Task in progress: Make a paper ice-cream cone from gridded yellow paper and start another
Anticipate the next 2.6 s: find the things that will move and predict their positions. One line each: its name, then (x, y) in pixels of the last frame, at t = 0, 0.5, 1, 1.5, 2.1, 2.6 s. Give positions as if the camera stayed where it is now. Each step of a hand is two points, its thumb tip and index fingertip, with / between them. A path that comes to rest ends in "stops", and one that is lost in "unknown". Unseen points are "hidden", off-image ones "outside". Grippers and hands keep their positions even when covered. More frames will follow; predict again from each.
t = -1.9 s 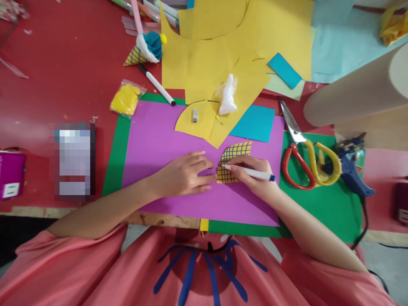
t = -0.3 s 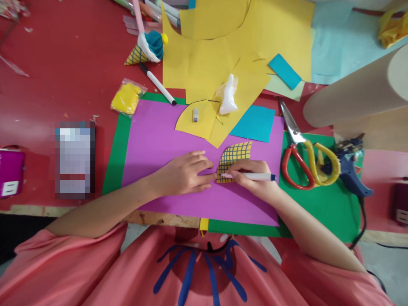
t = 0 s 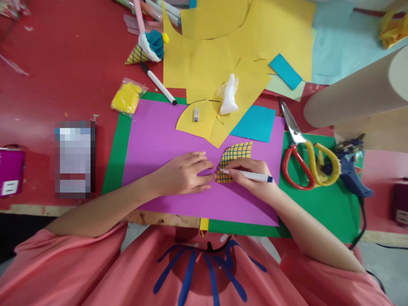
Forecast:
gridded yellow paper piece: (233, 158) (233, 158) (233, 159) (235, 165) (224, 162) (223, 164)
white marker with blue end: (250, 175) (249, 179) (249, 181) (293, 153) (251, 148) (251, 148)
large beige paper roll: (360, 93) (360, 93) (360, 93) (360, 93) (360, 93) (372, 89)
left hand: (209, 185)/(213, 178) (209, 183)/(212, 178) (209, 184)/(213, 178) (210, 186)/(219, 176) (208, 179)/(221, 166) (210, 180)/(219, 165)
right hand: (228, 171)/(225, 172) (227, 176)/(225, 179) (226, 180)/(226, 185) (277, 140)/(264, 139) (273, 140)/(261, 131) (346, 106)/(403, 80)

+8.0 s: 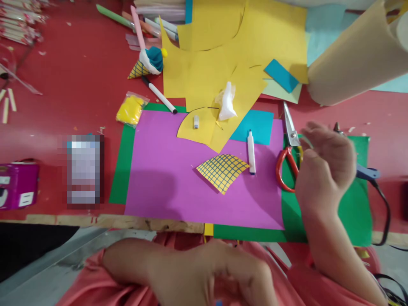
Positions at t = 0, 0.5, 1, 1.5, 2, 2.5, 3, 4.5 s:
gridded yellow paper piece: (222, 172) (222, 172) (224, 172) (223, 161) (218, 143) (219, 143) (225, 151) (217, 129)
white marker with blue end: (251, 152) (251, 152) (251, 152) (251, 152) (273, 133) (274, 136) stops

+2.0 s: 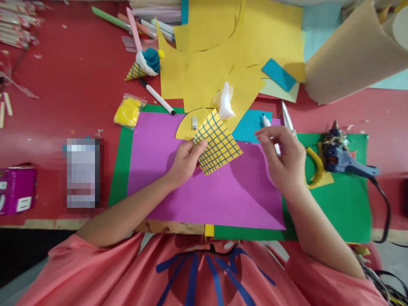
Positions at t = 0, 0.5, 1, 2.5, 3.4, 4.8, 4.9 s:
gridded yellow paper piece: (217, 143) (218, 143) (223, 151) (215, 129) (221, 135) (223, 143) (223, 142)
left hand: (206, 140)/(207, 151) (210, 140)/(205, 156) (212, 155)/(219, 153) (200, 134)/(194, 142) (212, 145)/(203, 148) (216, 151)/(204, 157) (217, 150)/(206, 158)
right hand: (263, 136)/(259, 135) (231, 156)/(234, 146) (249, 143)/(242, 140) (235, 153)/(231, 149) (232, 155)/(234, 156) (226, 161)/(231, 142) (227, 159)/(230, 142)

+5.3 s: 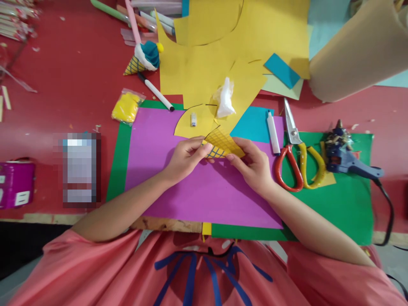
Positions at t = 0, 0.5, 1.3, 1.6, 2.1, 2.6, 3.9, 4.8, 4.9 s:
gridded yellow paper piece: (222, 144) (217, 151) (215, 158) (215, 157) (213, 159) (213, 165) (217, 163) (221, 169) (221, 170)
left hand: (213, 144)/(206, 158) (217, 155)/(212, 147) (220, 158)/(230, 148) (221, 162)/(229, 150) (221, 158)/(230, 146) (219, 157)/(229, 148) (216, 153)/(222, 144) (215, 166)/(230, 166) (216, 166)/(230, 166)
right hand: (228, 155)/(227, 141) (225, 160)/(226, 149) (224, 161)/(229, 153) (222, 163)/(230, 156) (231, 154)/(231, 150) (230, 152)/(231, 149) (234, 147)/(233, 156) (239, 147)/(236, 153) (239, 147)/(238, 155)

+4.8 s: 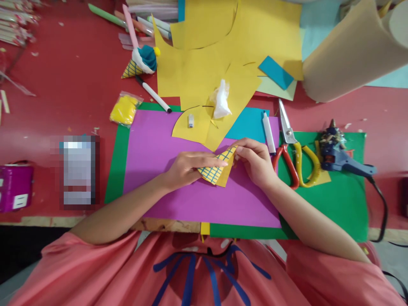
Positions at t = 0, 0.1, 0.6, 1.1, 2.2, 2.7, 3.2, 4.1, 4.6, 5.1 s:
gridded yellow paper piece: (217, 169) (217, 169) (219, 167) (215, 174) (210, 179) (205, 178) (202, 178) (199, 180) stops
left hand: (212, 166)/(226, 166) (212, 166)/(227, 166) (211, 167)/(229, 158) (219, 164)/(229, 161) (220, 185)/(224, 182) (220, 164)/(221, 179) (222, 165)/(217, 180) (220, 176)/(210, 181) (221, 179)/(212, 183) (225, 177)/(212, 184)
right hand: (235, 147)/(232, 152) (235, 147)/(234, 155) (234, 143)/(231, 152) (231, 150)/(224, 156) (222, 158)/(215, 161) (225, 158)/(220, 158) (221, 162)/(220, 159) (218, 165)/(215, 163) (220, 163)/(217, 163) (225, 158)/(218, 165)

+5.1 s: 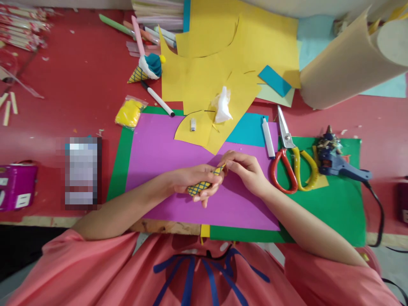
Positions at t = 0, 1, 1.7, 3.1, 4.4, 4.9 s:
gridded yellow paper piece: (203, 184) (216, 182) (216, 155) (225, 156) (225, 164) (230, 162)
left hand: (226, 179)/(213, 186) (226, 169)/(226, 175) (210, 149)/(217, 148) (207, 147)/(213, 148) (212, 155)/(213, 156) (210, 157)/(214, 154)
right hand: (226, 161)/(219, 168) (226, 159)/(225, 162) (220, 168)/(222, 154) (231, 151)/(235, 158) (223, 162)/(221, 156) (229, 157)/(226, 156)

